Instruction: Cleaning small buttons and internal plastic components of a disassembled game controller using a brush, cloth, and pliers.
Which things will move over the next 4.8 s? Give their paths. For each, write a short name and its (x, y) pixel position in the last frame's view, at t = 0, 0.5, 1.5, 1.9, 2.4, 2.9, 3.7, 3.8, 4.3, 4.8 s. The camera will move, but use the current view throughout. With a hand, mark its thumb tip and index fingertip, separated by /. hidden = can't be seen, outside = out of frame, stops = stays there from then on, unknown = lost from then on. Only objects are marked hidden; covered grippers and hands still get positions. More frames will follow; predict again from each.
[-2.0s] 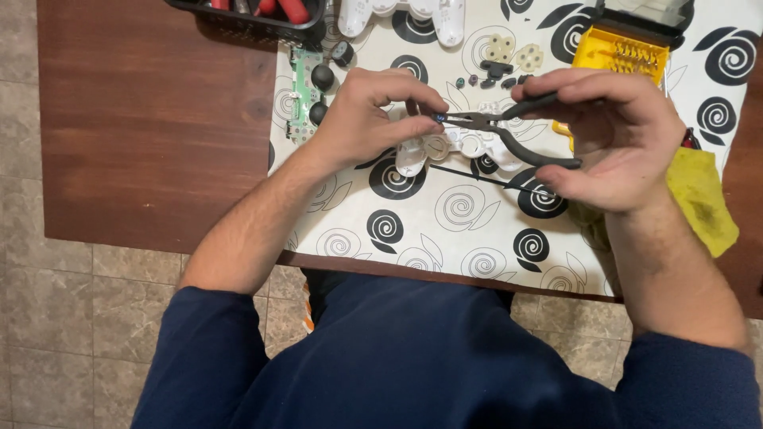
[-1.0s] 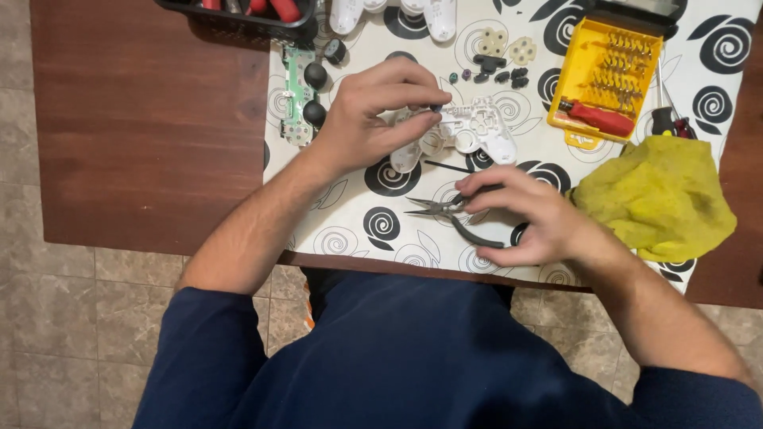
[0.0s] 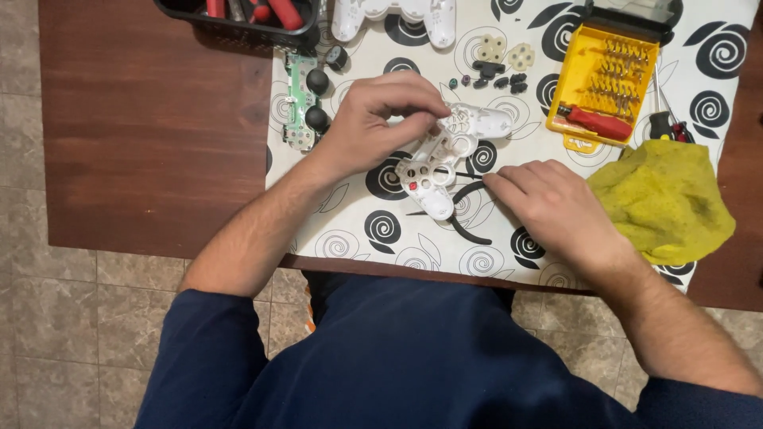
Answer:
thin black paintbrush: (491, 179) (535, 174) (520, 189) (512, 190) outside (712, 47) (708, 57) (710, 56) (703, 67) (714, 37)
white controller front shell: (451, 148) (459, 126) (465, 150) (459, 141) stops
left hand: (431, 114)/(448, 115) (473, 206)/(469, 176) (436, 211)/(435, 165) (414, 179)/(435, 142) (500, 78)/(517, 55) (505, 103)/(509, 69) (508, 89)/(510, 66) (511, 90)/(507, 60) (508, 91)/(505, 58) (503, 69)/(516, 44)
right hand: (520, 202)/(489, 179) (541, 190)/(525, 162) (504, 190)/(511, 179) (494, 186)/(507, 177) (677, 57)/(592, 62) (683, 73)/(620, 61) (640, 39)/(615, 37) (647, 37)/(623, 30) (618, 56)/(597, 45) (670, 31)/(662, 8)

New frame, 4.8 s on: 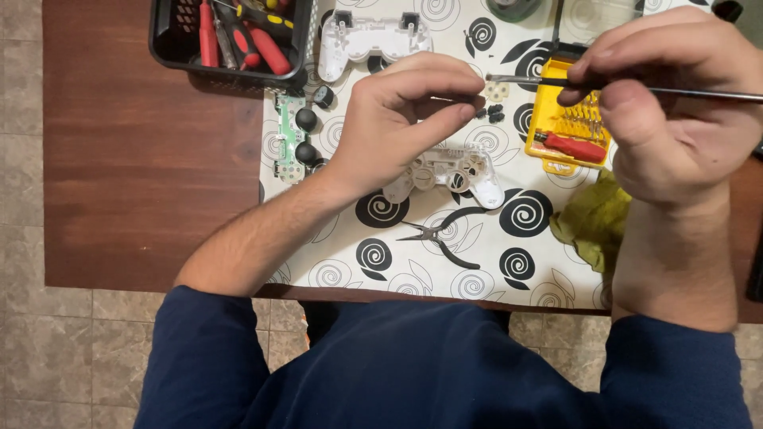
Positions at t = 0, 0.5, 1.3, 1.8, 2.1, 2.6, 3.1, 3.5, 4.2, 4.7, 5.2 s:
thin black paintbrush: (644, 89) (638, 82) (639, 89) (633, 90) (641, 85) (636, 95) (635, 104) (639, 99) (640, 98) (640, 84) (637, 84)
small black button with blue X: (472, 109) (473, 104) (475, 111) (472, 109) (473, 97) stops
left hand: (472, 110)/(481, 90) (475, 116)/(453, 61) (473, 118)/(453, 76) (471, 116)/(449, 77) (469, 106)/(481, 79) (465, 104)/(481, 81) (465, 103)/(481, 83) (463, 101)/(477, 80) stops
right hand: (614, 78)/(607, 57) (566, 82)/(594, 71) (545, 92)/(562, 81) (538, 97)/(555, 85) (580, 74)/(618, 74) (561, 85)/(597, 89) (559, 97)/(590, 97) (559, 94)/(586, 98) (558, 88)/(593, 94) (575, 72)/(611, 83) (561, 75)/(588, 79)

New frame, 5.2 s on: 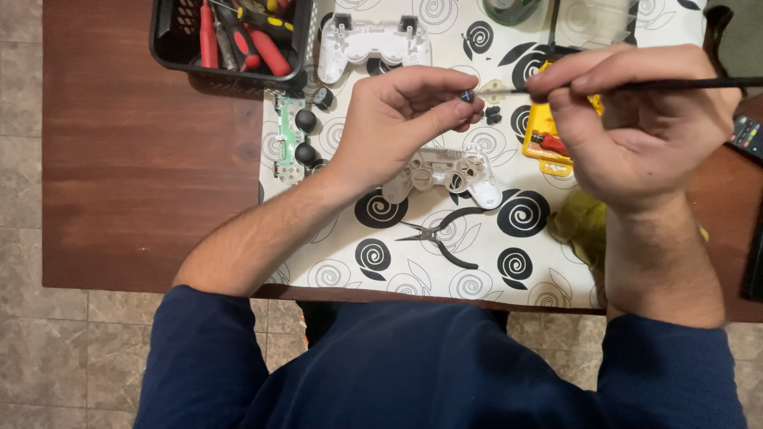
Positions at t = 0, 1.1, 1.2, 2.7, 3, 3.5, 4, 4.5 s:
thin black paintbrush: (632, 86) (636, 133) (637, 132) (633, 134) (618, 150) (624, 139) (637, 124) (635, 132)
left hand: (468, 113)/(473, 80) (461, 108)/(470, 86) (460, 108)/(470, 88) (457, 104)/(463, 81) stops
right hand: (558, 77)/(584, 82) (533, 107)/(557, 109) (535, 108)/(555, 113) (530, 118)/(563, 116) (522, 125)/(557, 122) (521, 114)/(546, 119) (563, 105)/(595, 108) (538, 108)/(569, 113)

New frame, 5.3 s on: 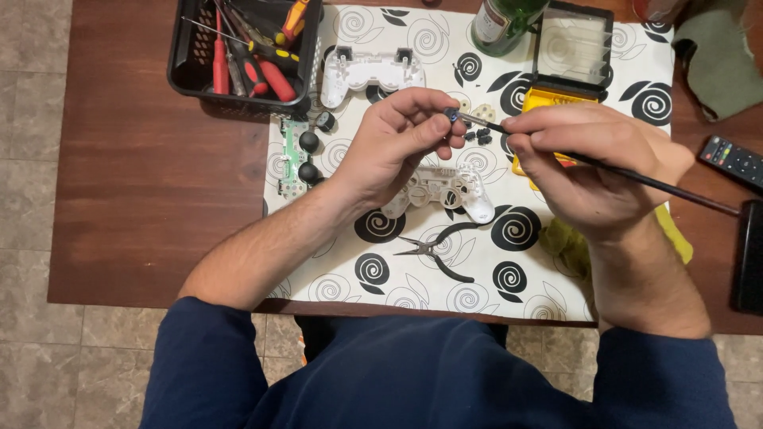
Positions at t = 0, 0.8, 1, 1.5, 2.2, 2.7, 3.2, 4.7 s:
thin black paintbrush: (594, 163) (603, 160) (589, 166) (590, 170) (587, 161) (588, 157) (585, 162) (610, 150)
right hand: (505, 134)/(534, 139) (515, 130)/(541, 136) (505, 137)/(532, 144) (506, 137)/(532, 146) (500, 131)/(528, 138) (503, 127)/(523, 131) (502, 138)/(513, 143) (512, 126)/(539, 133)

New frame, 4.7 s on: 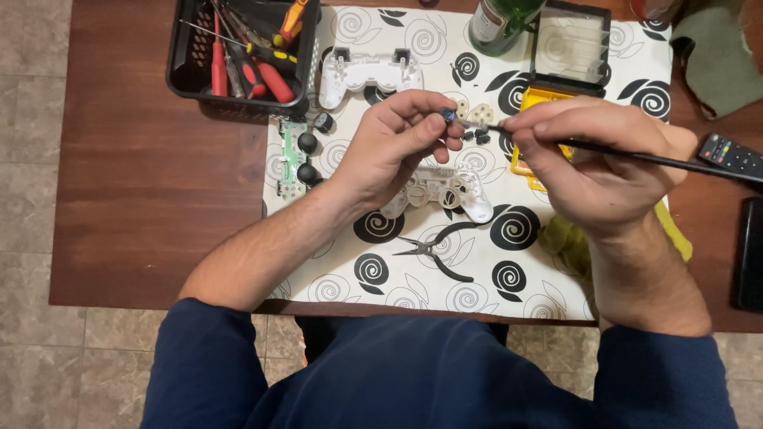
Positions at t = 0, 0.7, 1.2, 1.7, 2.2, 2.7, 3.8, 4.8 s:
thin black paintbrush: (606, 149) (594, 162) (598, 166) (597, 162) (592, 159) (595, 161) (597, 155) (601, 156)
left hand: (443, 125)/(452, 108) (443, 124)/(453, 110) (442, 123)/(450, 105) (446, 127)/(455, 111) (442, 127)/(450, 109) (443, 126)/(452, 109) (451, 131)/(453, 115) (446, 126)/(437, 116)
right hand: (508, 126)/(535, 132) (503, 142)/(522, 139) (508, 142)/(524, 141) (504, 139)/(522, 137) (510, 134)/(521, 130) (507, 136)/(522, 131) (510, 131)/(524, 128) (516, 134)/(530, 130)

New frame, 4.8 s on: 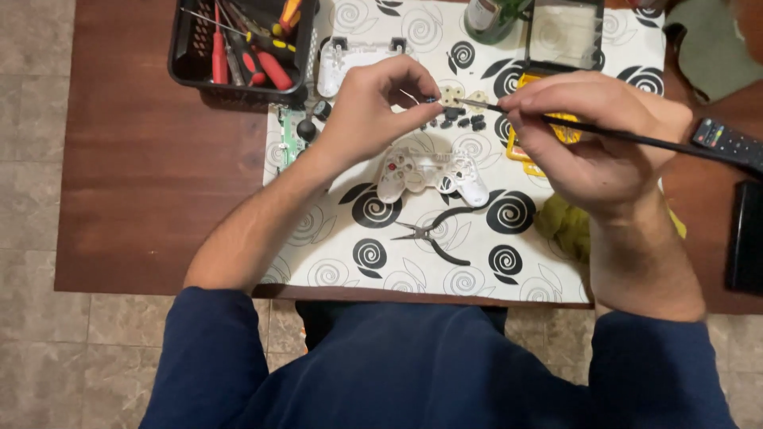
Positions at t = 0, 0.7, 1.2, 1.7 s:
thin black paintbrush: (590, 129) (546, 169) (462, 212) (474, 198)
small black button with blue X: (429, 100) (423, 118) stops
left hand: (441, 108)/(432, 97) (414, 118)/(426, 106) (397, 144)/(400, 129) (407, 231)/(402, 140)
right hand: (508, 109)/(520, 103) (497, 170)/(492, 163) (473, 219)/(469, 215) (455, 273)/(445, 236)

